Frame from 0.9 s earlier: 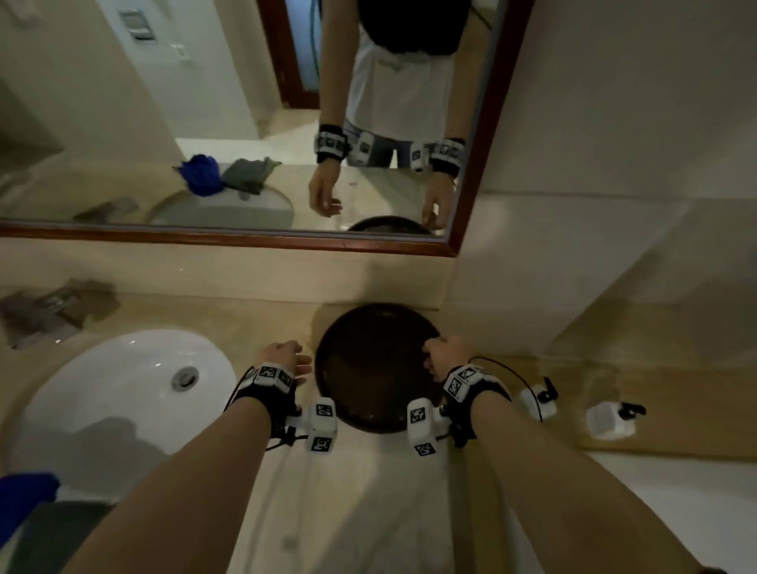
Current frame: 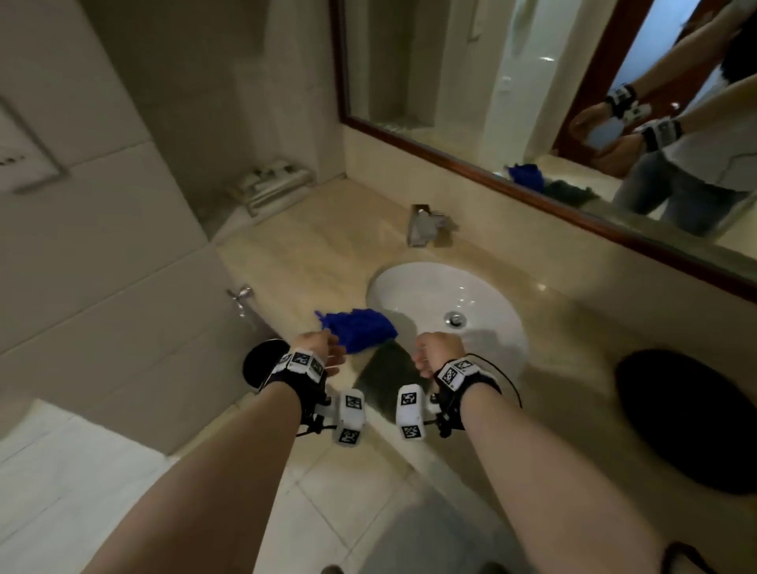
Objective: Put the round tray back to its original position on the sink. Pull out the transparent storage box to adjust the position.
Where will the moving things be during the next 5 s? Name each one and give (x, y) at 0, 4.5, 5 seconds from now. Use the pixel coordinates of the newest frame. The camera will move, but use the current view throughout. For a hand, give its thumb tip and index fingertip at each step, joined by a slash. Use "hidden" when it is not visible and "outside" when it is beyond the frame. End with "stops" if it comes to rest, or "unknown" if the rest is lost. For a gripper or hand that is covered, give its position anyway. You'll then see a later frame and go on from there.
transparent storage box: (271, 186) (265, 162) (271, 163)
left hand: (329, 332)/(341, 345) (262, 190)/(238, 202) unknown
right hand: (418, 342)/(413, 349) (303, 171)/(307, 176) (317, 184)/(316, 176)

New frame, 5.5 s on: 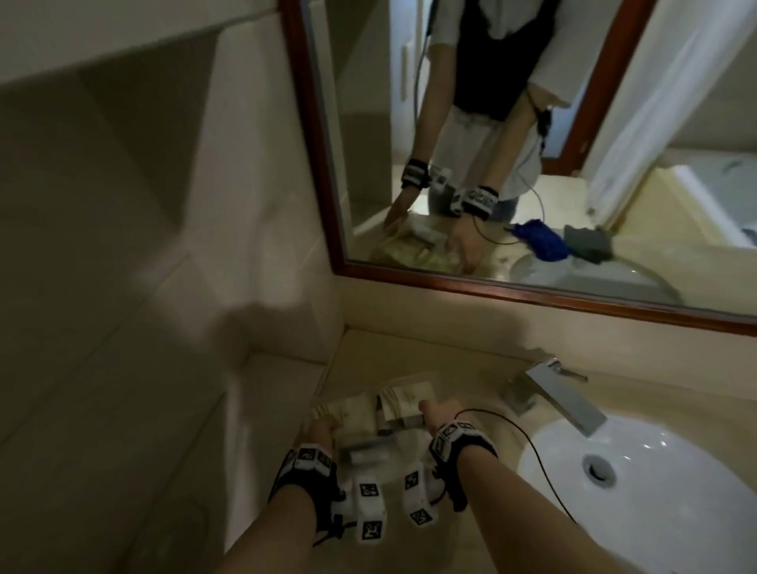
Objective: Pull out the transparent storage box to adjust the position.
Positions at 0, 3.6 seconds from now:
transparent storage box: (374, 424) (388, 361)
left hand: (345, 419)/(337, 441) (333, 387)/(339, 396)
right hand: (420, 406)/(430, 422) (443, 370)/(449, 382)

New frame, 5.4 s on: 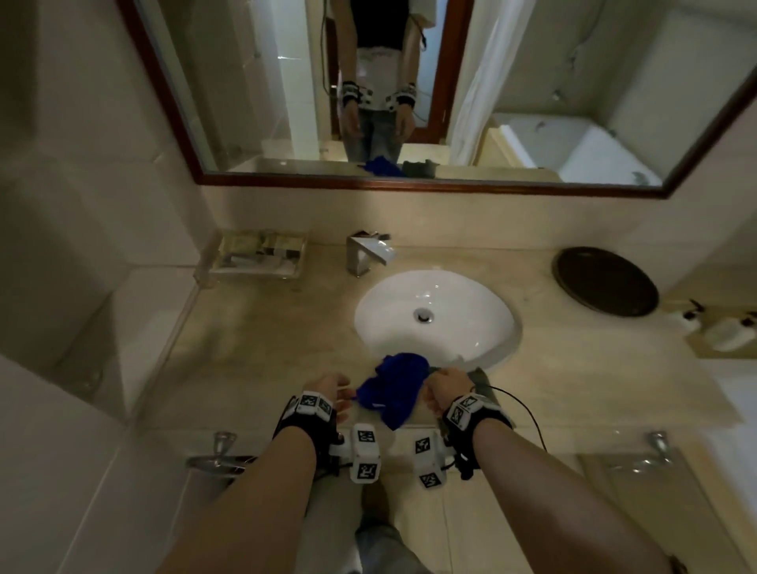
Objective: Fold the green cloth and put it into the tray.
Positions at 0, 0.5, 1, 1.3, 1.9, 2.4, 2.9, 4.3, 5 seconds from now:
green ribbed cloth: (479, 385) (479, 385) (479, 385) (479, 385) (470, 392) (484, 392) (470, 380) (578, 297) (658, 267)
left hand: (351, 380)/(359, 385) (429, 368)/(435, 375) (481, 391)/(484, 391) (502, 422)/(496, 416) (498, 417)/(494, 416) (478, 382)/(479, 379) (444, 339)/(453, 337) (542, 223)/(543, 218) (604, 204)/(600, 198)
right hand: (426, 383)/(425, 384) (508, 382)/(503, 387) (543, 382)/(539, 383) (523, 401)/(519, 405) (511, 408)/(508, 408) (496, 392)/(481, 389) (479, 371)/(481, 378) (650, 307)/(649, 299) (743, 262)/(751, 270)

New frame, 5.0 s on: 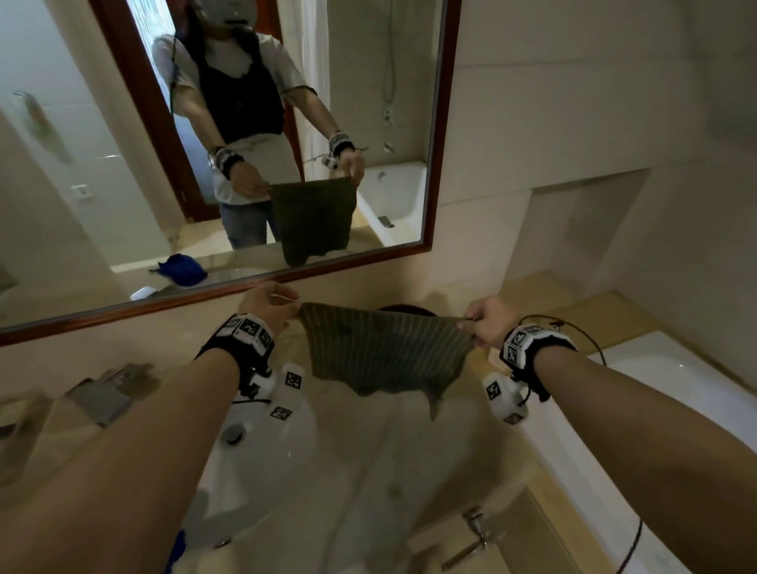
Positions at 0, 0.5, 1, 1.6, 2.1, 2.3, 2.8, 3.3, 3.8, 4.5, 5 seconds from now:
green ribbed cloth: (384, 352) (400, 440) (409, 506) (406, 482) (406, 481) (406, 481) (406, 481) (406, 481) (416, 479) (390, 472) (415, 468)
left hand: (300, 304)/(297, 297) (314, 455)/(315, 449) (311, 561)/(316, 556) (320, 471)/(321, 469) (316, 445)/(314, 442) (314, 450)/(313, 447) (305, 492)/(305, 489) (341, 547)/(337, 549) (334, 504)/(318, 507) (311, 490)/(305, 499) (390, 497)/(385, 494)
right hand: (456, 325)/(464, 332) (488, 455)/(490, 457) (509, 553)/(506, 556) (477, 455)/(472, 457) (472, 428)/(469, 429) (475, 422)/(470, 428) (429, 399)/(432, 407) (380, 414)/(385, 424) (339, 458)/(324, 456) (327, 435)/(322, 439) (404, 430)/(399, 441)

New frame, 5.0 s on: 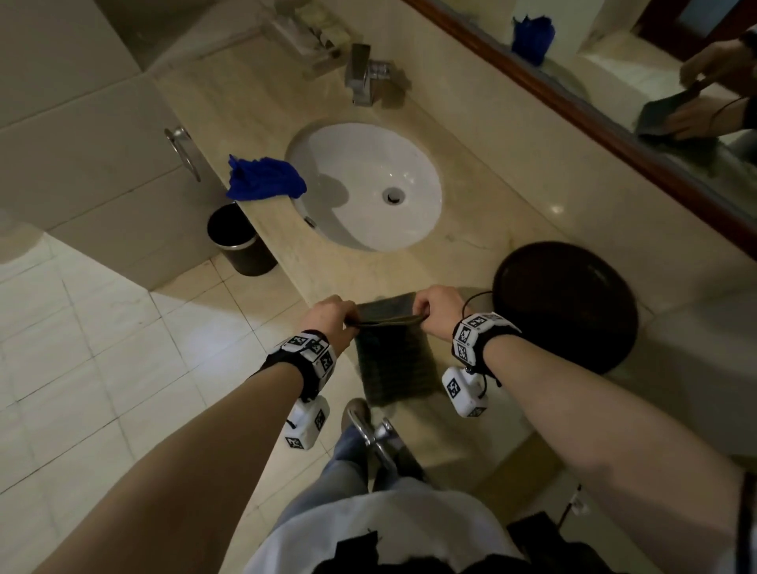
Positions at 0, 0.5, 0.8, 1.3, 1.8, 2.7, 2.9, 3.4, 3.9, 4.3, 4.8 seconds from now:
green ribbed cloth: (394, 346) (392, 360) (394, 359) (398, 353) (394, 301) (397, 323) (398, 322) (395, 321) (471, 317) (590, 326) (581, 320)
left hand: (356, 324)/(357, 319) (368, 398)/(373, 385) (359, 359)/(360, 351) (369, 324)/(365, 315) (364, 275)/(363, 269) (361, 340)/(374, 333) (362, 319)/(367, 309) (365, 325)/(360, 312) (428, 320)/(431, 305) (546, 325)/(541, 307) (535, 316)/(522, 301)
right hand: (428, 324)/(413, 321) (439, 385)/(424, 379) (439, 352)/(429, 348) (417, 317)/(418, 310) (421, 268)/(420, 264) (442, 347)/(433, 335) (436, 318)/(437, 314) (415, 322)/(420, 308) (488, 321)/(490, 311) (605, 334)/(606, 320) (606, 330)/(603, 319)

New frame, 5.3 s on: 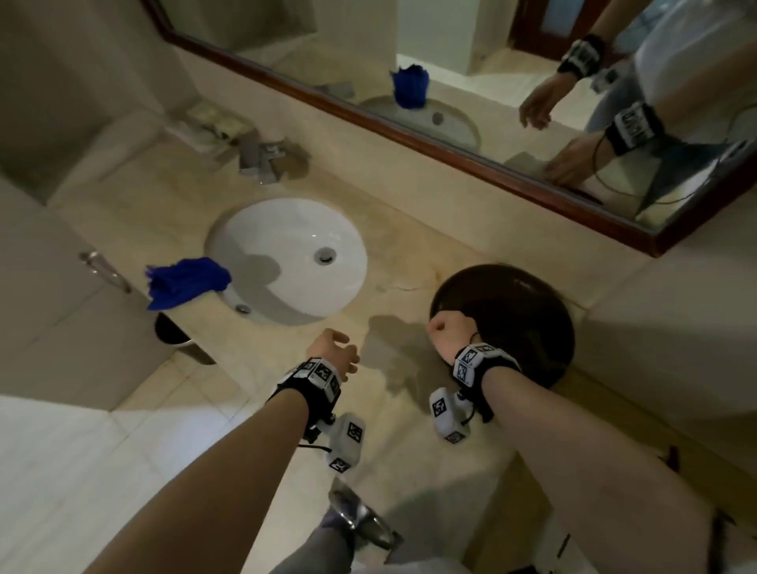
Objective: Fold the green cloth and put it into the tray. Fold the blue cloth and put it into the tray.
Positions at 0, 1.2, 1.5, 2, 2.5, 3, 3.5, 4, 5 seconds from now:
blue cloth: (186, 282) (186, 282) (189, 287) (186, 292) (207, 256) (290, 303) (395, 397) (399, 390) (402, 347)
left hand: (351, 346)/(347, 342) (136, 291)/(135, 287) (142, 272)/(141, 274) (157, 269)/(156, 267) (175, 226)/(182, 226) (267, 274)/(267, 274) (379, 359)/(380, 356) (385, 341)/(389, 343) (363, 251)/(362, 251)
right hand: (436, 325)/(426, 334) (218, 270)/(219, 280) (190, 252)/(192, 254) (177, 263)/(183, 263) (199, 231)/(205, 232) (296, 297)/(297, 300) (444, 406)/(438, 413) (437, 393)/(439, 379) (475, 392)/(474, 401)

